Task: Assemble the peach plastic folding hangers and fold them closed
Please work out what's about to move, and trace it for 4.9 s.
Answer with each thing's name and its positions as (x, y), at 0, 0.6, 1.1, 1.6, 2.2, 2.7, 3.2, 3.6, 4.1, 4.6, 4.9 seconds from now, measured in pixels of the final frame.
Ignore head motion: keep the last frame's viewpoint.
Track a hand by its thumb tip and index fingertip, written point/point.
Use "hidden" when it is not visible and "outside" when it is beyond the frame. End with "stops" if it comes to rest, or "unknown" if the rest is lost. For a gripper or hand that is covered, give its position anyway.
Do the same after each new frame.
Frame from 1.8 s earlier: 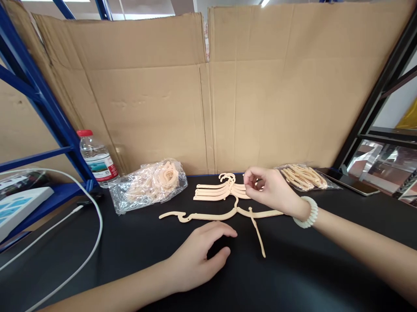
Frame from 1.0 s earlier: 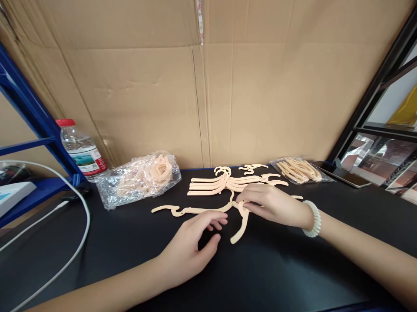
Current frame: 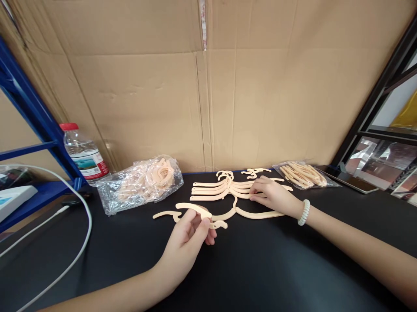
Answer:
peach hanger end piece: (202, 211) (184, 204) (183, 201) (187, 201) (192, 190) (182, 192) (187, 197) stops
peach folding hanger: (229, 192) (248, 170) (266, 184) (267, 186) (262, 186) (265, 184) (265, 186) (265, 186) stops
left hand: (215, 214)/(210, 227) (207, 206)/(205, 213) (205, 205)/(201, 209) (207, 215)/(203, 218) (207, 217)/(197, 219) (201, 203)/(199, 205) (204, 212)/(202, 214) (205, 210)/(200, 215) (204, 213)/(198, 216) stops
right hand: (251, 196)/(253, 199) (265, 182)/(260, 184) (272, 195)/(277, 198) (272, 197)/(276, 197) (267, 199)/(273, 204) (272, 194)/(277, 199) unknown

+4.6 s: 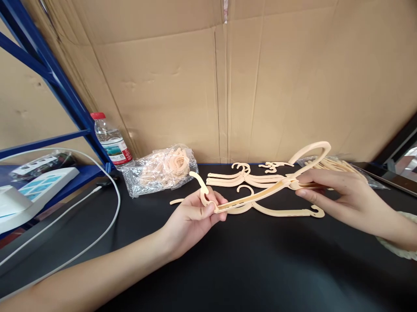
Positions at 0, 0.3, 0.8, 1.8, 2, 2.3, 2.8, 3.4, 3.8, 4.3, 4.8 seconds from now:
peach hanger end piece: (204, 188) (205, 190) (202, 190) (188, 191) (191, 185) (191, 207) (190, 215) (191, 209) (195, 201) (194, 195) (187, 204)
peach folding hanger: (289, 181) (289, 182) (287, 185) (269, 173) (271, 168) (263, 180) (258, 209) (256, 203) stops
left hand: (220, 205)/(215, 206) (220, 206)/(215, 207) (220, 207)/(212, 209) (216, 195)/(204, 200) (220, 200)/(211, 205) (243, 275)/(263, 275) (241, 270)/(254, 245) (238, 259)/(246, 218) (237, 251)/(243, 214) (226, 222)/(235, 210) (213, 212)/(232, 211)
right hand: (299, 193)/(299, 193) (298, 194)/(297, 195) (295, 195)/(294, 196) (283, 196)/(282, 194) unknown

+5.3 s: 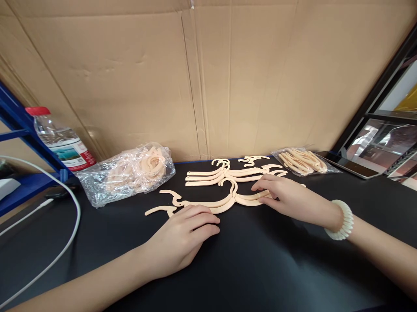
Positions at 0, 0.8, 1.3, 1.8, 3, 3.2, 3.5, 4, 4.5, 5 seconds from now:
peach hanger end piece: (257, 157) (257, 157) (257, 156) (250, 157) (207, 218) (205, 214) (197, 203) (198, 210) (172, 196) (166, 187)
peach folding hanger: (223, 177) (223, 177) (223, 177) (223, 177) (223, 177) (223, 177) (223, 177) (226, 164) (256, 156) (260, 167)
left hand: (207, 231)/(221, 234) (207, 231)/(221, 236) (205, 233)/(221, 237) (205, 233)/(220, 236) (216, 222)/(222, 223) (221, 223)/(224, 229) (211, 209)/(209, 221) (216, 219)/(215, 223) (194, 203)/(195, 206) (184, 190)/(186, 199)
right hand: (262, 196)/(254, 194) (283, 156)/(277, 157) (258, 158)/(257, 158) (247, 159)/(248, 156) (221, 229)/(227, 226) (216, 232)/(226, 222) (249, 176)/(250, 181) (250, 173)/(252, 175) (270, 172)/(270, 176) (271, 183)/(273, 186)

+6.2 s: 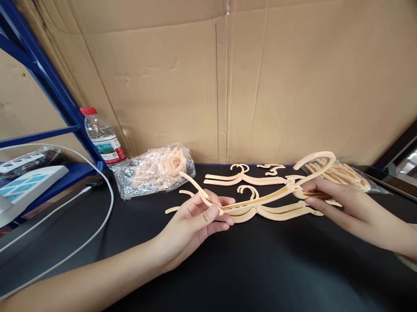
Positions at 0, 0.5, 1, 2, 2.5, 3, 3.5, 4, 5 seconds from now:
peach hanger end piece: (201, 192) (204, 190) (205, 195) (188, 196) (201, 174) (186, 229) (188, 217) (189, 212) (191, 205)
peach folding hanger: (293, 185) (298, 192) (293, 195) (281, 185) (290, 164) (262, 203) (264, 216) (260, 209) (258, 205)
left hand: (222, 207)/(219, 210) (221, 207)/(220, 208) (225, 215)/(217, 221) (220, 203)/(212, 208) (225, 214)/(217, 224) (236, 290)/(262, 282) (232, 279)/(259, 267) (233, 275)/(257, 255) (231, 272)/(251, 253)

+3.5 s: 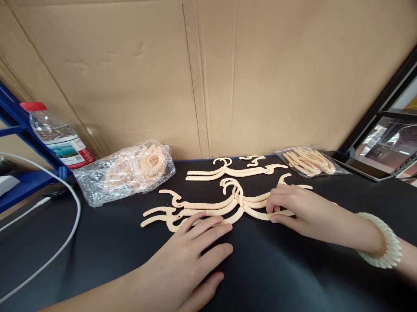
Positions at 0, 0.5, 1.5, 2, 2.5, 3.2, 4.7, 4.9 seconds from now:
peach hanger end piece: (166, 218) (166, 213) (169, 205) stops
peach folding hanger: (242, 207) (240, 201) (238, 197) stops
left hand: (213, 273)/(238, 256) (214, 269)/(236, 246) (213, 266)/(232, 244) (217, 277)/(235, 251) (218, 275)/(237, 249) (217, 277)/(241, 252) stops
right hand: (272, 213)/(277, 220) (274, 200)/(275, 211) (274, 197)/(271, 206) (269, 227)/(264, 237) stops

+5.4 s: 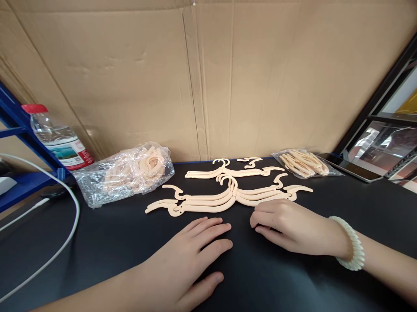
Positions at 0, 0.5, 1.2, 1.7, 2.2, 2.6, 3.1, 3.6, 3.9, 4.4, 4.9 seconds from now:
peach hanger end piece: (251, 162) (251, 162) (251, 162) (251, 162) (248, 165) (250, 163) (249, 168) (199, 213) (193, 216) (187, 214) (181, 217)
peach folding hanger: (223, 171) (223, 171) (223, 171) (223, 171) (223, 171) (223, 171) (223, 171) (223, 171) (223, 171) (222, 171) (233, 159)
left hand: (215, 275)/(234, 249) (215, 275)/(233, 248) (215, 275)/(235, 250) (216, 280)/(235, 254) (216, 279)/(235, 255) (216, 281)/(235, 256) (221, 268)/(235, 248) (217, 227)/(217, 219) (213, 222)/(211, 224) (208, 216)/(203, 220) (213, 226)/(206, 226)
right hand: (260, 225)/(258, 234) (262, 227)/(260, 236) (259, 224)/(259, 234) (262, 174)/(258, 179) (243, 169)/(242, 165) (244, 165)/(245, 162) (261, 167)/(259, 168) (234, 230)/(225, 239) (238, 185)/(235, 189) (240, 176)/(240, 178) (246, 166)/(244, 164)

